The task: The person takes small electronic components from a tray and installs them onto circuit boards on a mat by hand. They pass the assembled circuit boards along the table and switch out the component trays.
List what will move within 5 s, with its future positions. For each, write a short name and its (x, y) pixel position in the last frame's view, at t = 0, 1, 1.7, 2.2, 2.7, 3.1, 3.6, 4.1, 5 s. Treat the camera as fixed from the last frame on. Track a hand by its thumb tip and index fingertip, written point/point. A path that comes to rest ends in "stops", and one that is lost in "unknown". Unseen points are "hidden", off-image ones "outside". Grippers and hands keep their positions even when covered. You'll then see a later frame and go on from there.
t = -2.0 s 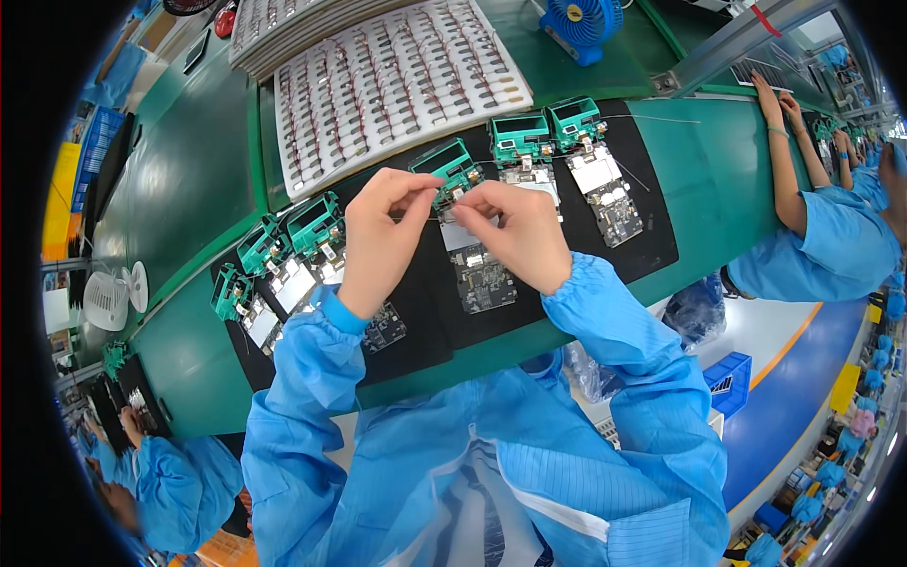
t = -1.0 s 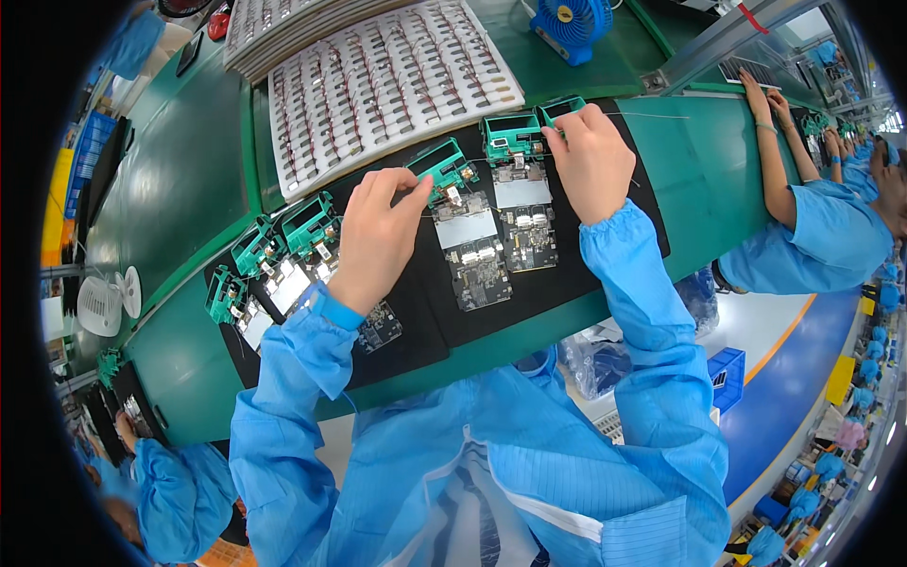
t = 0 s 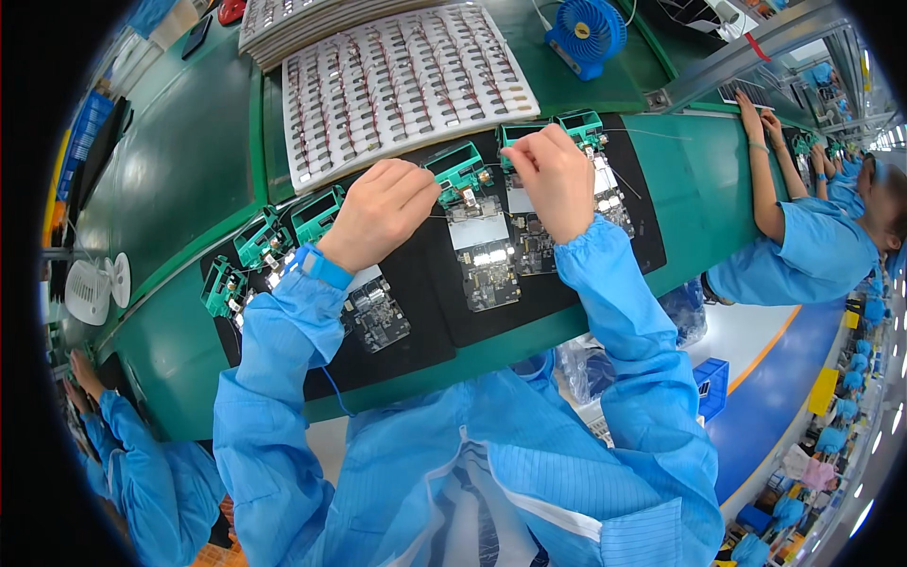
black mat with three circuit boards: (541, 241) (541, 241) (541, 241) (541, 241) (541, 241) (541, 241) (645, 245) (672, 213) (672, 213)
black mat with three circuit boards: (354, 291) (354, 291) (354, 291) (354, 291) (354, 291) (316, 311) (441, 293) (543, 254) (513, 246)
left hand: (423, 202)/(434, 189) (430, 292)/(427, 289) (380, 373)/(377, 370) (530, 349)/(532, 348) (386, 370)/(379, 363) (211, 364)/(212, 349) (314, 378)/(290, 344) (401, 328)/(375, 280) (267, 265)/(242, 237)
right hand: (510, 152)/(525, 154) (511, 180)/(514, 175) (541, 159)/(543, 162) (544, 346)/(544, 342) (622, 349)/(633, 338) (691, 314)/(693, 311) (671, 269)/(678, 227) (286, 115)/(282, 105) (243, 127)/(247, 121)

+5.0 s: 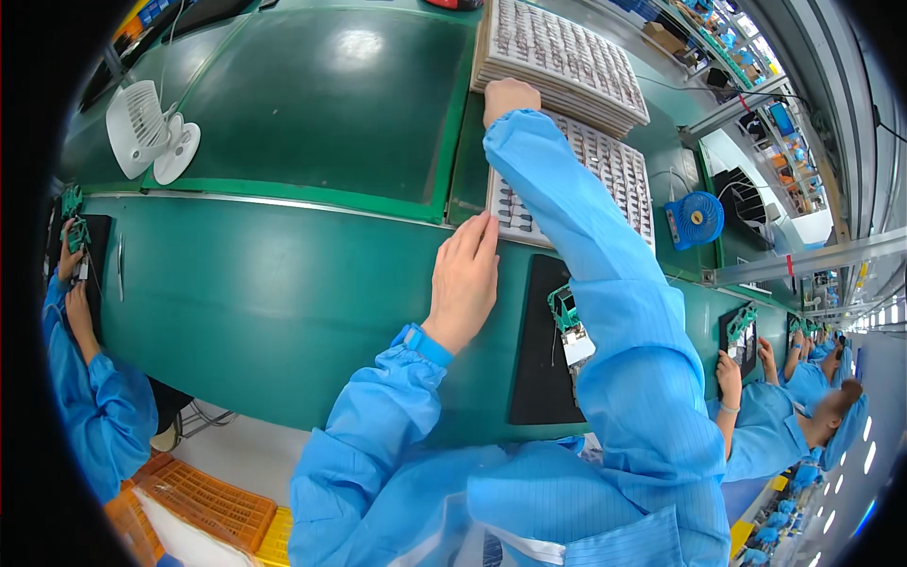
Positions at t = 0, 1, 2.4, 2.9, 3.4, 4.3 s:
bunch of small black components: hidden (673, 352) (714, 324) (715, 327) (712, 324) (694, 312)
left hand: (491, 259)/(494, 218) (670, 353)/(675, 342) (717, 310)/(720, 307) (710, 313)/(715, 308) (698, 308)/(718, 296) (694, 305)/(696, 300)
right hand: (497, 108)/(495, 105) (672, 360)/(667, 356) (716, 327)/(716, 322) (722, 331)/(724, 325) (719, 329)/(716, 325) (696, 316)/(690, 312)

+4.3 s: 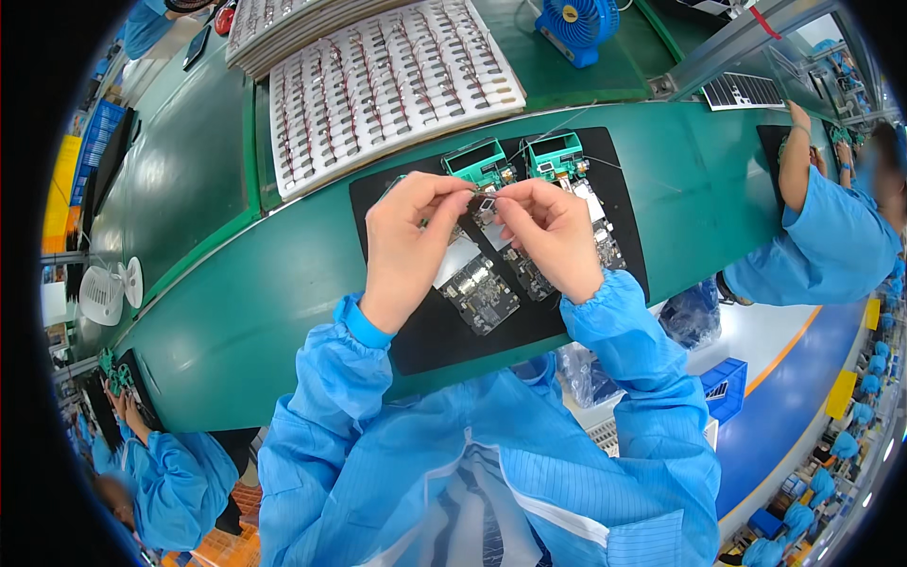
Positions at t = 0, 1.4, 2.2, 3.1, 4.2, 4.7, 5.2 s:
bunch of small black components: (485, 204) (479, 210) (419, 247) (398, 245) hidden hidden hidden
left hand: (462, 198)/(464, 187) (456, 202)/(464, 182) (404, 258)/(401, 247) (386, 265)/(389, 240) (355, 265)/(360, 253) (356, 253)/(357, 248) (439, 361)/(446, 350)
right hand: (499, 206)/(493, 204) (494, 213)/(495, 209) (435, 257)/(436, 249) (416, 251)/(412, 243) (433, 209)/(444, 212) (460, 187)/(467, 186) (513, 348)/(514, 343)

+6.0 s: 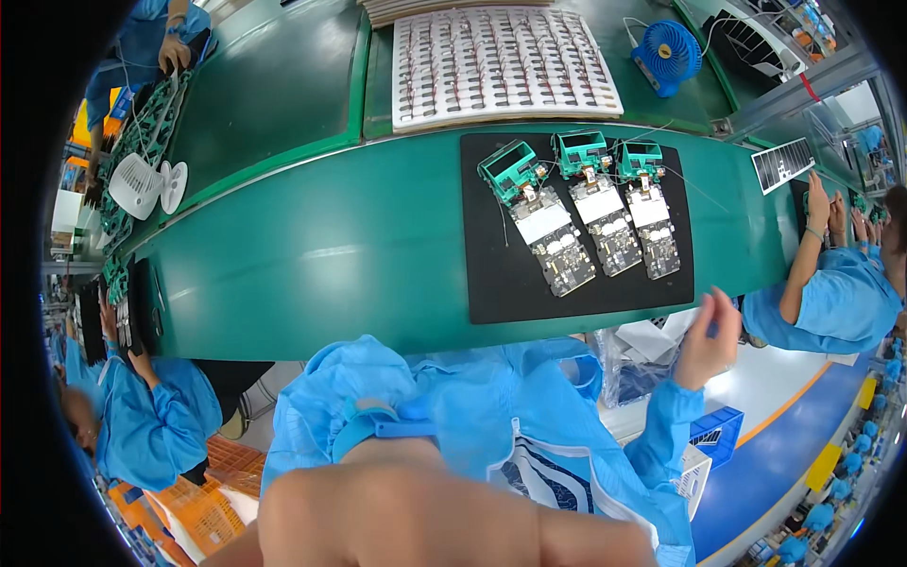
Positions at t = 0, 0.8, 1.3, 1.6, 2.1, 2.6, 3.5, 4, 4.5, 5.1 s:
black mat with three circuit boards: (592, 227) (633, 224) (730, 240) (717, 245) (717, 245) (717, 245) (717, 245) hidden hidden hidden
black mat with three circuit boards: hidden (243, 298) (243, 298) (258, 307) (283, 289) (441, 254) (469, 244) stops
white tray of components, partly used: (499, 62) (499, 62) (499, 62) (499, 62) (499, 62) (499, 62) (496, 54) (458, 83) (328, 168) (280, 199)
circuit board with green housing: hidden (205, 288) (205, 288) (209, 291) (227, 283) (366, 244) (400, 219) stops
right hand: (706, 301)/(716, 288) (530, 264)/(514, 221) (673, 251)/(664, 212) (611, 271)/(602, 245) (349, 312)/(348, 274) (557, 262)/(563, 232) (610, 54)/(601, 63) (526, 118)/(514, 117) (537, 137)/(447, 156) (313, 189)/(294, 196)

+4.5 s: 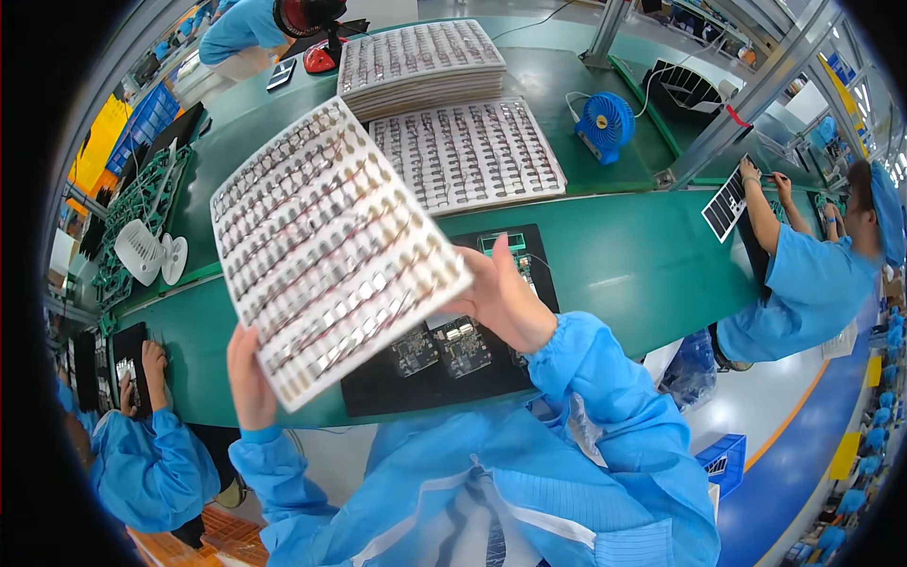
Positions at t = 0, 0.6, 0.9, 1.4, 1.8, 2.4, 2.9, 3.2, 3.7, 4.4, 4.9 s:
white tray of components, partly used: (332, 252) (285, 274) (275, 257) (263, 234) (289, 215) (296, 192) (297, 192) (311, 198) stops
left hand: (250, 330)/(264, 302) (182, 357)/(208, 319) (194, 324)/(211, 295) (187, 268)/(204, 252) (207, 219)/(226, 219) (227, 178)/(231, 178) (228, 176)/(233, 175) (241, 172)/(248, 173) (237, 181)/(247, 176) (237, 186)/(248, 182) (236, 193)/(246, 188)
right hand: (490, 236)/(429, 250) (333, 273)/(315, 277) (298, 275)/(288, 275) (503, 193)/(496, 193) (546, 201)/(538, 203) (555, 155)/(547, 159) (541, 120)/(541, 122) (535, 111)/(536, 112) (540, 122)/(542, 134) (546, 104)/(541, 109) (542, 109)/(526, 120)

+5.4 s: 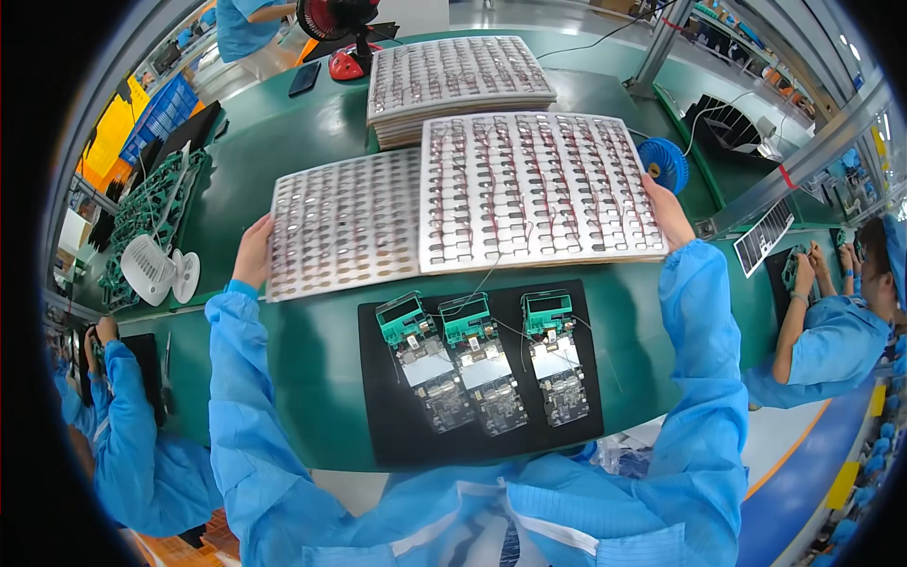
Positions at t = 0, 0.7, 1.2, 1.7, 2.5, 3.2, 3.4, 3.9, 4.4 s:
thin stack of white component trays: (539, 190) (487, 204) stops
small wired component: hidden hidden hidden hidden hidden hidden (561, 349) (579, 339) (579, 333)
left hand: (272, 218)/(284, 210) (383, 185)/(386, 179) (354, 276)/(358, 252) (394, 315)/(391, 282) (399, 335)/(393, 302) (492, 329)/(505, 294) (547, 359)/(555, 341) (575, 323)/(579, 316) (567, 330)/(577, 317)
right hand: (641, 174)/(620, 179) (584, 163)/(590, 168) (558, 139)/(557, 137) (545, 144)/(545, 141) (537, 148)/(547, 159) (541, 335)/(536, 331) (572, 373)/(569, 372) (586, 348)/(581, 350) (589, 343)/(583, 343)

